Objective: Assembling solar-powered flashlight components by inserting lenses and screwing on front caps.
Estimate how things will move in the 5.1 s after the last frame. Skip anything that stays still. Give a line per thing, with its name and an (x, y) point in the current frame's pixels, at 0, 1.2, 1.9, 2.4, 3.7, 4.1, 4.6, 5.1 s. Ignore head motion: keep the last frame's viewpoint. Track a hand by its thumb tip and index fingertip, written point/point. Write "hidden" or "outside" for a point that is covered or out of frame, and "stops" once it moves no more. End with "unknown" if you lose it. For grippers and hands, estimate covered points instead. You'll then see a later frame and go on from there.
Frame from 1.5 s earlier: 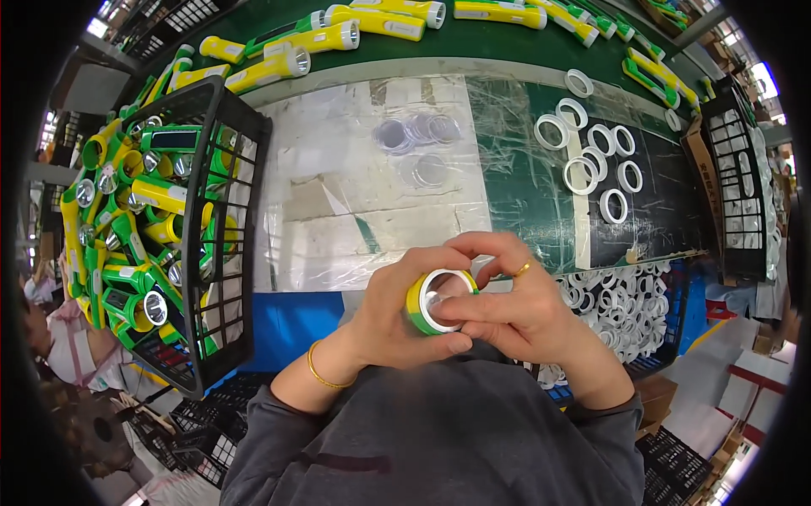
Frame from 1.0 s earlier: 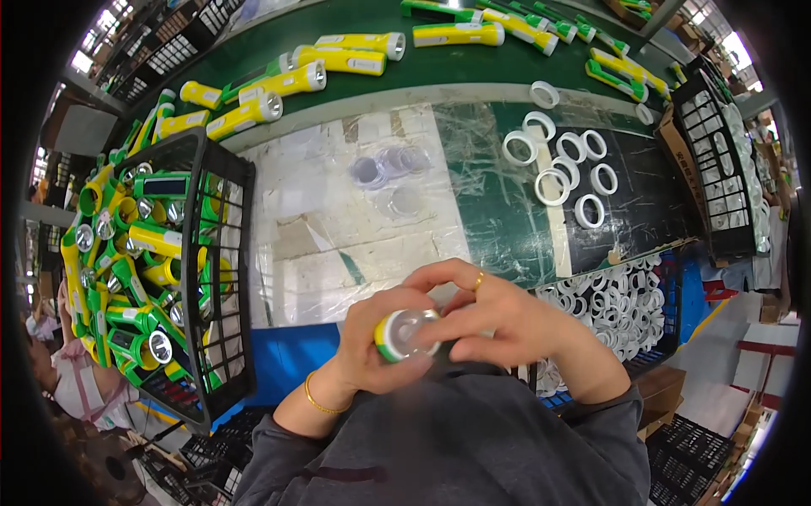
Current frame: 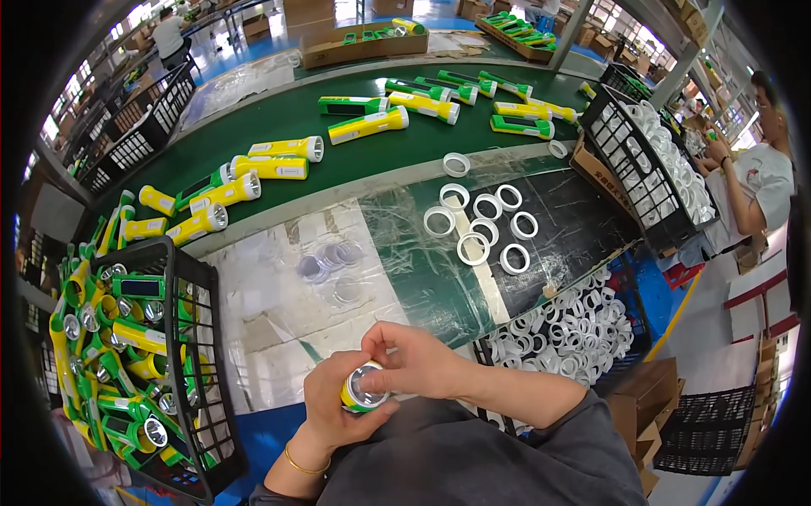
yellow and green flashlight: (362, 388) (335, 376) (353, 362) (347, 373) (322, 304) (291, 198) (251, 207) (251, 207)
white ring cap: (440, 223) (408, 276) (401, 295) (345, 372) (348, 279) (332, 169) (282, 196) (282, 196)
clear round lens: (369, 382) (343, 375) (366, 359) (390, 363) hidden hidden hidden hidden
left hand: (389, 397)/(364, 356) (370, 395)/(343, 344) (385, 383)/(367, 330) (406, 391)/(389, 337) (366, 297)/(350, 262) (311, 189)/(309, 163) (258, 276)/(263, 251) (161, 344)/(161, 324)
right hand: (360, 384)/(366, 359) (415, 260)/(420, 264) (418, 326)/(393, 273) (390, 399)/(351, 348) (359, 292)/(346, 252) (428, 310)/(421, 281) (429, 303)/(422, 291) (403, 335)/(393, 326)

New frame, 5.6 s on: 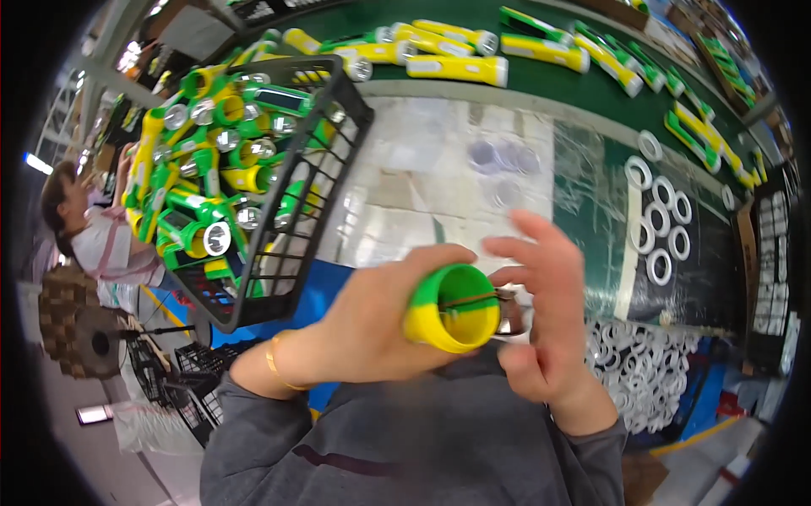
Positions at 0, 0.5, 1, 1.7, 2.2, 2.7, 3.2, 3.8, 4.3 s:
yellow and green flashlight: (450, 310) (500, 308) (492, 312) (488, 313) (457, 295) (465, 275) (510, 306) (507, 272) (491, 289)
white ring cap: (641, 235) (641, 235) (641, 235) (641, 235) (641, 235) (641, 235) (641, 235) (634, 233) (544, 264)
clear round lens: hidden hidden hidden hidden hidden (534, 236) (518, 305) (500, 277) (498, 292)
left hand: (460, 350)/(463, 247) (510, 352)/(521, 263) (502, 368)/(517, 279) (503, 359)/(516, 283) (471, 334)/(488, 267) (490, 319)/(482, 240) (522, 351)/(535, 273) (512, 328)/(511, 245) (508, 335)/(503, 250)
right hand: (511, 317)/(522, 229) (530, 324)/(530, 289) (501, 339)/(495, 306) (492, 353)/(495, 320) (527, 276)/(528, 244) (529, 226)/(535, 220) (523, 297)/(538, 275) (630, 250)/(642, 214) (541, 309)/(533, 227)

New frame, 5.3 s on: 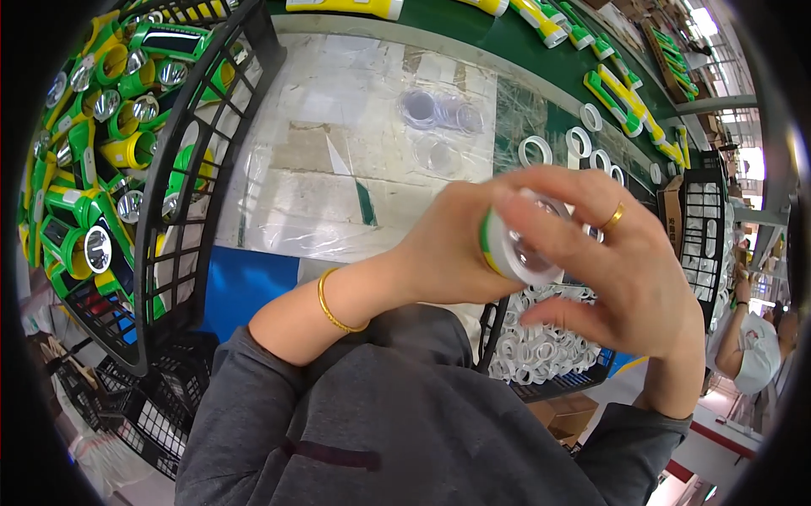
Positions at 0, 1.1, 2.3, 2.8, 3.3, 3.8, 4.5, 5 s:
yellow and green flashlight: (507, 240) (507, 106) outside (488, 5) stops
yellow and green flashlight: hidden hidden hidden hidden hidden (420, 274) (474, 275) (472, 277)
white ring cap: (528, 238) (554, 108) outside (540, 21) stops
left hand: (541, 274)/(551, 206) (525, 146)/(515, 98) (139, 118)/(142, 91) unknown
right hand: (521, 327)/(523, 187) (554, 139)/(547, 80) (405, 45)/(392, 14) (371, 77)/(366, 51) (467, 176)/(473, 122) (418, 335)/(388, 282) (505, 312)/(527, 250) (488, 328)/(491, 272)

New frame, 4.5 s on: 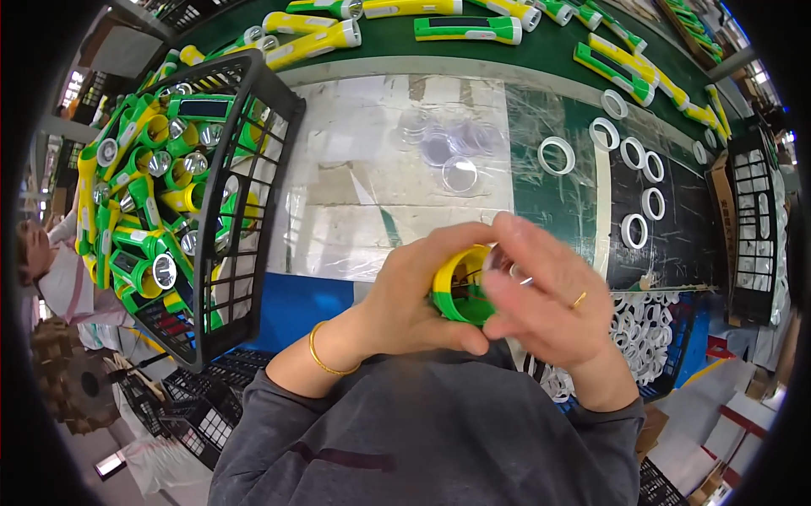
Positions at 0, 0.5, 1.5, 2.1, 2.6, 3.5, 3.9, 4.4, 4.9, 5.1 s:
yellow and green flashlight: (464, 288) (461, 290) (463, 291) (460, 304) (434, 286) (458, 289) (457, 288) (451, 272) (451, 282) (449, 287)
white ring cap: (556, 156) (556, 156) (556, 156) (556, 156) (556, 156) (556, 156) (556, 156) (554, 166) (507, 267) (467, 288)
clear round lens: hidden (480, 132) (480, 132) (480, 132) (484, 133) (469, 282) (465, 279) (459, 262) (454, 279) (462, 285)
left hand: (487, 356)/(482, 231) (481, 353)/(477, 238) (470, 367)/(487, 247) (476, 361)/(491, 264) (452, 335)/(459, 247) (486, 348)/(476, 241) (484, 337)/(473, 237) (469, 344)/(471, 229) (467, 336)/(466, 242) (468, 338)/(462, 231)
right hand: (488, 324)/(496, 260) (479, 340)/(477, 284) (480, 343)/(480, 308) (477, 341)/(473, 308) (496, 139)/(491, 114) (483, 265)/(491, 250) (478, 267)/(487, 239) (553, 192)/(561, 144) (503, 324)/(488, 236) (497, 324)/(438, 263)

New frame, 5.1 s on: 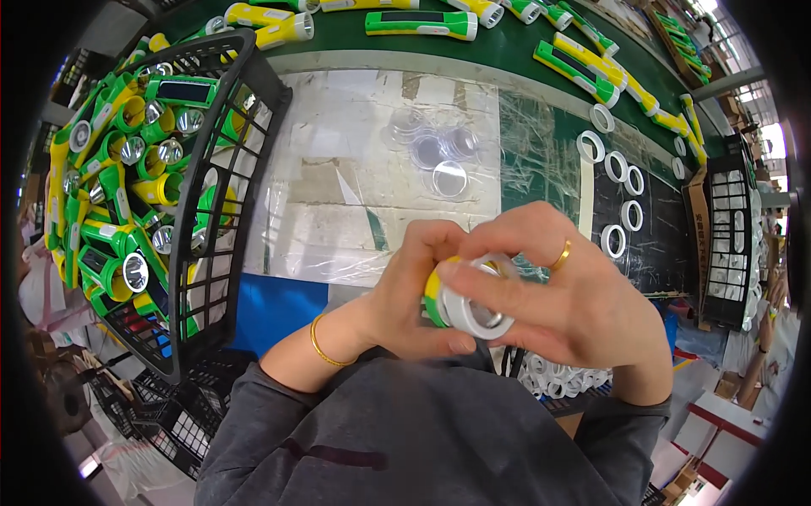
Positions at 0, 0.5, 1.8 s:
yellow and green flashlight: (451, 296) (457, 279) (461, 262)
white ring cap: (478, 301) (469, 280) (473, 271)
clear round lens: (476, 299) (473, 275) (474, 266)
left hand: (470, 348)/(464, 240) (492, 312)/(491, 259) (492, 297)/(490, 221)
right hand: (500, 334)/(453, 276) (494, 318)/(442, 272) (483, 314)/(455, 219)

